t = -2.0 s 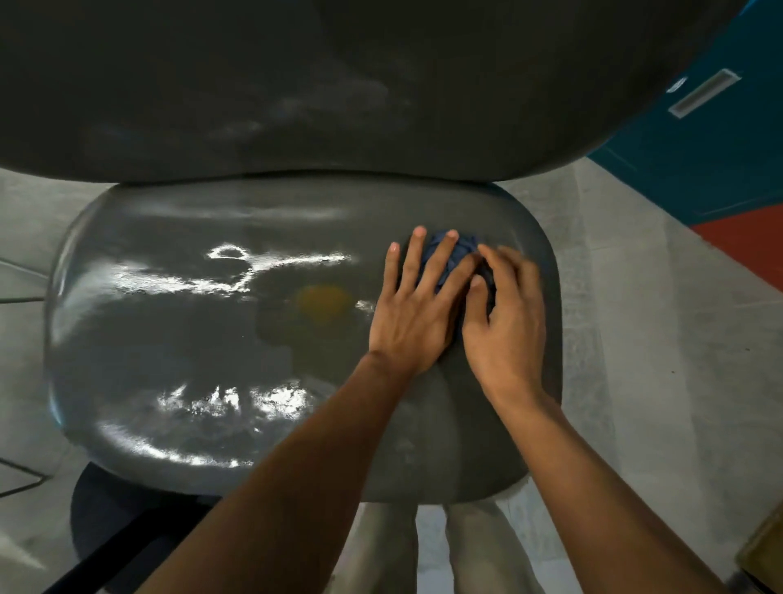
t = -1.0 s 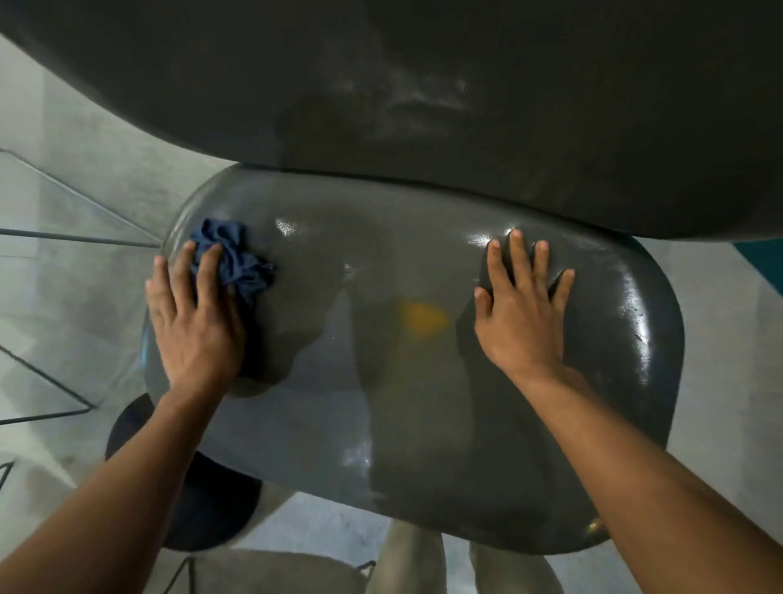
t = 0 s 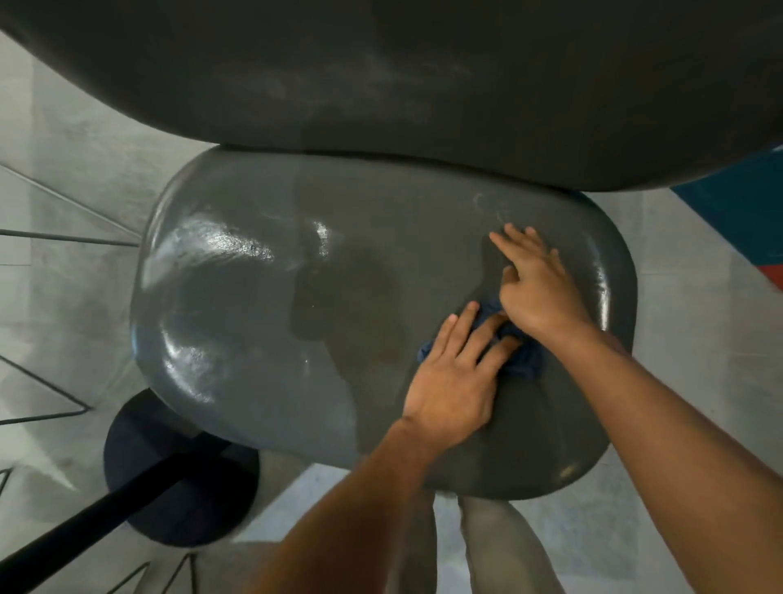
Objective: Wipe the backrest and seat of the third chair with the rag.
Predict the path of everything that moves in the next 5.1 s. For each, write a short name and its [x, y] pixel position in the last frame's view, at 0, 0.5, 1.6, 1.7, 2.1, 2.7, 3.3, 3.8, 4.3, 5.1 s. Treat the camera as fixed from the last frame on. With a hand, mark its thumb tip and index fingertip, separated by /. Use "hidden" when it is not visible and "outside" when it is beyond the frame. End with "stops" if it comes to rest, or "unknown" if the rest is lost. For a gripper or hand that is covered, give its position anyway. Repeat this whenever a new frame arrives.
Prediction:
blue rag: [483, 347] [237, 227] [520, 259] [502, 313] [490, 227] [461, 265] [378, 389] [463, 406] [242, 315] [275, 210]
left hand: [489, 371]/[506, 335] [233, 255]/[225, 221] [535, 301]/[543, 257] [508, 357]/[525, 318] [503, 240]/[494, 199] [459, 282]/[458, 247] [375, 421]/[383, 380] [456, 442]/[475, 402] [259, 345]/[238, 302] [295, 239]/[285, 198]
right hand: [510, 271]/[493, 228] [500, 315]/[512, 262] [561, 342]/[597, 289] [565, 353]/[603, 301] [565, 398]/[612, 349] [582, 415]/[617, 370] [573, 418]/[623, 378] [524, 393]/[544, 344] [363, 353]/[377, 288] [343, 362]/[359, 272]

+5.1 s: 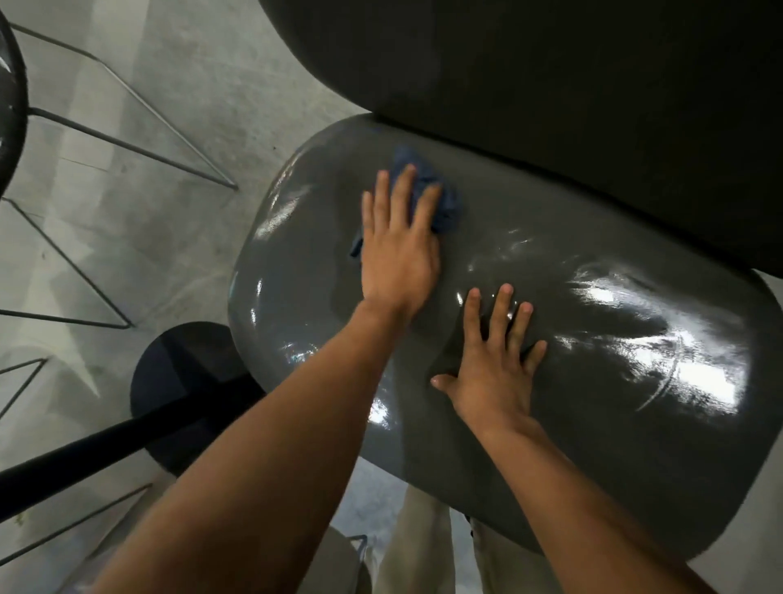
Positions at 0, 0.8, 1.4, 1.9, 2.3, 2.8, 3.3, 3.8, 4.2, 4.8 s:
blue rag: [412, 198] [550, 307] [598, 284] [546, 410] [741, 400] [642, 496] [499, 456] [598, 414] [432, 300] [459, 299]
left hand: [424, 235]/[425, 189] [534, 348]/[565, 304] [598, 322]/[592, 272] [536, 442]/[552, 398] [734, 439]/[750, 399] [634, 521]/[659, 487] [489, 492]/[503, 450] [590, 449]/[615, 409] [430, 330]/[434, 281] [442, 336]/[462, 292]
right hand: [433, 374]/[481, 287] [575, 411]/[621, 354] [684, 480]/[731, 434] [734, 523]/[775, 480] [746, 547]/[769, 498] [756, 552]/[749, 515] [721, 507]/[771, 492] [674, 495]/[755, 467] [600, 443]/[699, 388] [596, 441]/[690, 385]

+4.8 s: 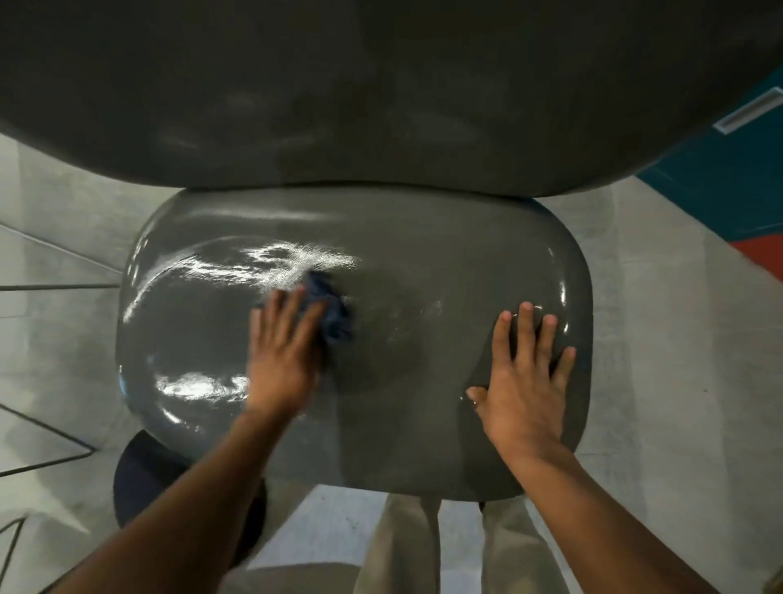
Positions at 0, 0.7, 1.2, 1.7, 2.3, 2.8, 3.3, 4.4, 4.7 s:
blue rag: [318, 310] [310, 339] [392, 420] [279, 381] [185, 357] [211, 358] [234, 282] [254, 247] [293, 271]
left hand: [315, 346]/[318, 303] [307, 372]/[309, 329] [400, 479]/[409, 413] [293, 405]/[282, 365] [198, 378]/[168, 339] [220, 385]/[205, 342] [243, 305]/[237, 266] [264, 261]/[246, 216] [292, 301]/[299, 265]
right hand: [468, 383]/[510, 307] [468, 383]/[509, 307] [470, 389]/[510, 312] [471, 389]/[504, 314] [351, 395]/[366, 299] stops

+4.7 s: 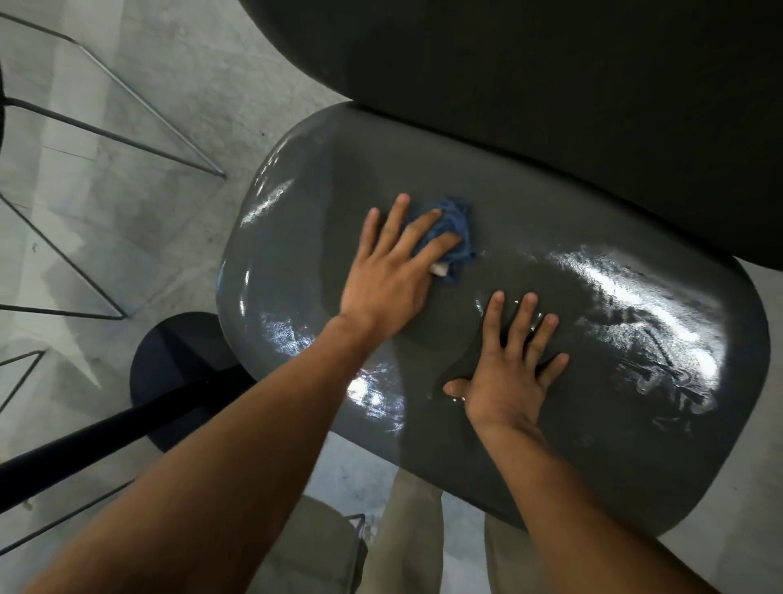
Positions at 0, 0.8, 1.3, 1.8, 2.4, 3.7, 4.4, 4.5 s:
blue rag: [436, 238] [325, 246] [493, 253] [629, 291] [568, 310] [760, 314] [717, 406] [640, 481]
left hand: [423, 269]/[445, 234] [323, 284]/[330, 237] [478, 286]/[508, 251] [629, 325]/[636, 282] [578, 337]/[568, 298] [740, 341]/[762, 298] [700, 441]/[734, 405] [622, 516]/[655, 487]
right hand: [444, 381]/[504, 293] [447, 381]/[509, 293] [456, 380]/[505, 300] [738, 411]/[756, 381] [755, 430]/[760, 392] [700, 462]/[704, 450] [703, 461]/[719, 458] [701, 463]/[710, 452]

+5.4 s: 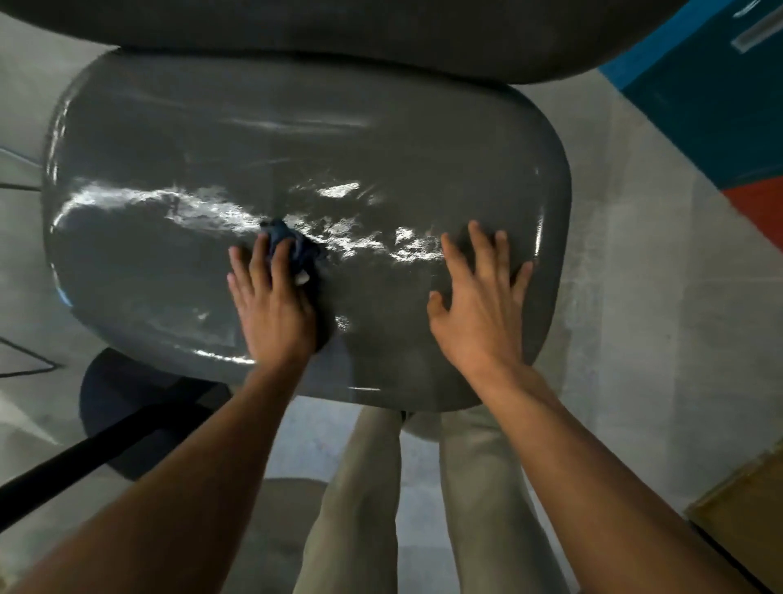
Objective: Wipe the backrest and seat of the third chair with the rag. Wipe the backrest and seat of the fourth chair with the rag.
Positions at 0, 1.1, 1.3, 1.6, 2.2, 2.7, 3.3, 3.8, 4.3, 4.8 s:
blue rag: [291, 255] [370, 341] [276, 298] [359, 305] [317, 343] outside hidden hidden hidden hidden
left hand: [297, 289]/[282, 247] [364, 384]/[375, 331] [285, 332]/[271, 290] [394, 336]/[401, 287] [291, 365]/[307, 309] unknown
right hand: [436, 290]/[448, 232] [447, 302]/[452, 243] [446, 303]/[452, 245] [442, 303]/[448, 245] [372, 365]/[360, 274] outside/[155, 384] unknown

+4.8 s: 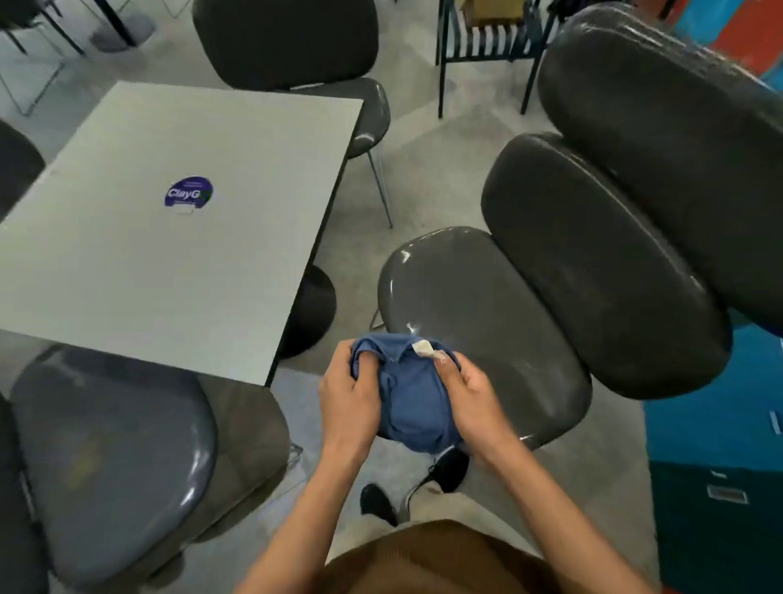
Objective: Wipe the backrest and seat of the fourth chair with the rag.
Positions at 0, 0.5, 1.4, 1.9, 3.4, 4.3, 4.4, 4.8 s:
blue rag: [407, 389] [291, 529] outside outside outside outside outside outside
left hand: [366, 350]/[378, 354] [228, 503]/[238, 501] outside outside outside outside outside outside
right hand: [436, 355]/[420, 353] [312, 470]/[295, 473] outside outside outside outside outside outside

